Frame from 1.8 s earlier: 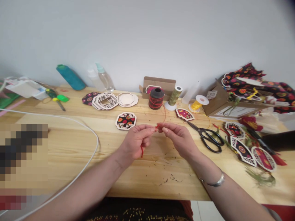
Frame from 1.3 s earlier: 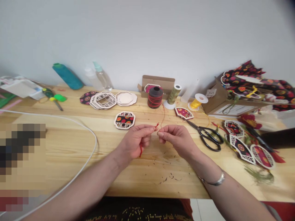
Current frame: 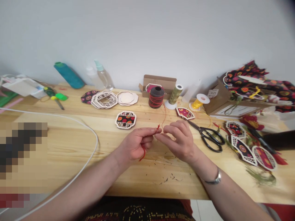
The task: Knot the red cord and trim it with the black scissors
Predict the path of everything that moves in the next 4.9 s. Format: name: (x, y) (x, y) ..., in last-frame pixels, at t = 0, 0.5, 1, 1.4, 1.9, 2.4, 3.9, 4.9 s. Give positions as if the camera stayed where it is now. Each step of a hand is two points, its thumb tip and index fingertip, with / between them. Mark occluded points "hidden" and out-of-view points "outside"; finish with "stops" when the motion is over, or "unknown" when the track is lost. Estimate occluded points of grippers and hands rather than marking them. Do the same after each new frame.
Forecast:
right hand: (163, 135)/(157, 137) (162, 130)/(159, 131) (163, 130)/(164, 133) (162, 131)/(165, 135) (165, 132)/(166, 135) (166, 132)/(165, 136) (163, 132)/(163, 133) (163, 131)/(162, 136)

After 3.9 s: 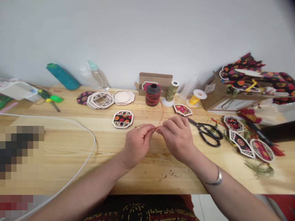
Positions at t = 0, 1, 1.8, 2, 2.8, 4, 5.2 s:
right hand: (160, 130)/(160, 131) (159, 129)/(159, 134) (159, 129)/(162, 136) (159, 129)/(162, 136) (159, 130)/(163, 137) (159, 131)/(161, 136) (158, 129)/(161, 135)

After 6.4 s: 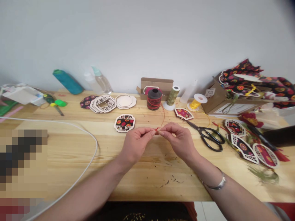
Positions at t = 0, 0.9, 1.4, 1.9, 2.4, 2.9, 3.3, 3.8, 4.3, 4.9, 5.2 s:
red cord: (157, 130) (166, 146) (167, 147) (156, 131) (161, 136) (157, 131) (156, 131) (157, 131) stops
left hand: (156, 131)/(158, 132) (167, 147)/(167, 152) (168, 148)/(168, 152) (158, 132)/(158, 134) (165, 143)/(163, 150) (159, 132)/(158, 138) (157, 131)/(157, 134) (156, 131)/(158, 132) (155, 132)/(158, 133) (156, 133)/(159, 132) (156, 135)/(159, 132)
right hand: (160, 132)/(160, 134) (161, 130)/(163, 134) (160, 138)/(160, 140) (156, 146)/(152, 152) (159, 136)/(162, 140) (158, 132)/(160, 135) (158, 133)/(157, 136) (159, 134)/(158, 136) (158, 134)/(158, 137) (160, 133)/(160, 138) (159, 133)/(161, 138)

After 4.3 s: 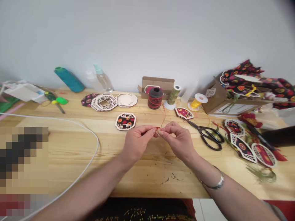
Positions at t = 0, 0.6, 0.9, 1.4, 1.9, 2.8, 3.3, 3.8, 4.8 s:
red cord: (158, 129) (159, 129) (159, 130) (159, 130) (159, 131) (163, 134) (165, 138) (167, 141) (160, 131)
left hand: (156, 130)/(159, 131) (156, 131)/(160, 130) (157, 132)/(160, 130) (157, 133)/(161, 131) (156, 133)/(162, 131) (159, 135)/(162, 139) (162, 139)/(163, 146) (165, 142)/(166, 148) (160, 132)/(161, 136)
right hand: (159, 131)/(158, 134) (160, 131)/(161, 135) (160, 131)/(162, 136) (161, 131)/(162, 136) (159, 132)/(160, 137) (164, 127)/(166, 132) (161, 134)/(165, 139) (161, 132)/(165, 138) (165, 126)/(164, 127)

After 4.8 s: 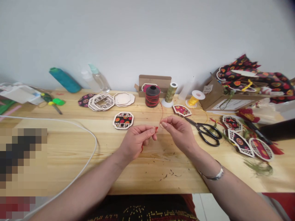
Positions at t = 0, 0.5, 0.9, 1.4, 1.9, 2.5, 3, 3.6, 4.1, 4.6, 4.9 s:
left hand: (157, 129)/(158, 134) (158, 130)/(158, 136) (157, 129)/(157, 135) (155, 127)/(156, 135) (155, 129)/(156, 137) (157, 130)/(158, 134) (158, 132)/(158, 137) (159, 133)/(157, 141) (159, 132)/(157, 140) (157, 130)/(156, 138) (156, 129)/(156, 134)
right hand: (162, 123)/(161, 124) (159, 126)/(159, 130) (158, 128)/(158, 130) (157, 129)/(158, 131) (158, 129)/(159, 131) (159, 126)/(159, 130) (159, 129)/(160, 130) (158, 131)/(159, 133) (158, 131)/(159, 130) (158, 130)/(156, 131) (157, 129)/(157, 129)

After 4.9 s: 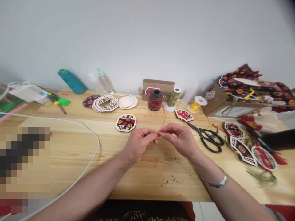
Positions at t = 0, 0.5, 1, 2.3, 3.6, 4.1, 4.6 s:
left hand: (159, 133)/(159, 138) (158, 133)/(158, 139) (159, 133)/(160, 139) (158, 135)/(162, 137) (155, 133)/(158, 132) (156, 134)/(158, 133) (158, 138)/(162, 136)
right hand: (161, 133)/(160, 133) (160, 134)/(159, 135) (161, 133)/(160, 136) (160, 133)/(159, 128) (159, 141)/(157, 144) (162, 144)/(158, 149) (169, 127)/(170, 131)

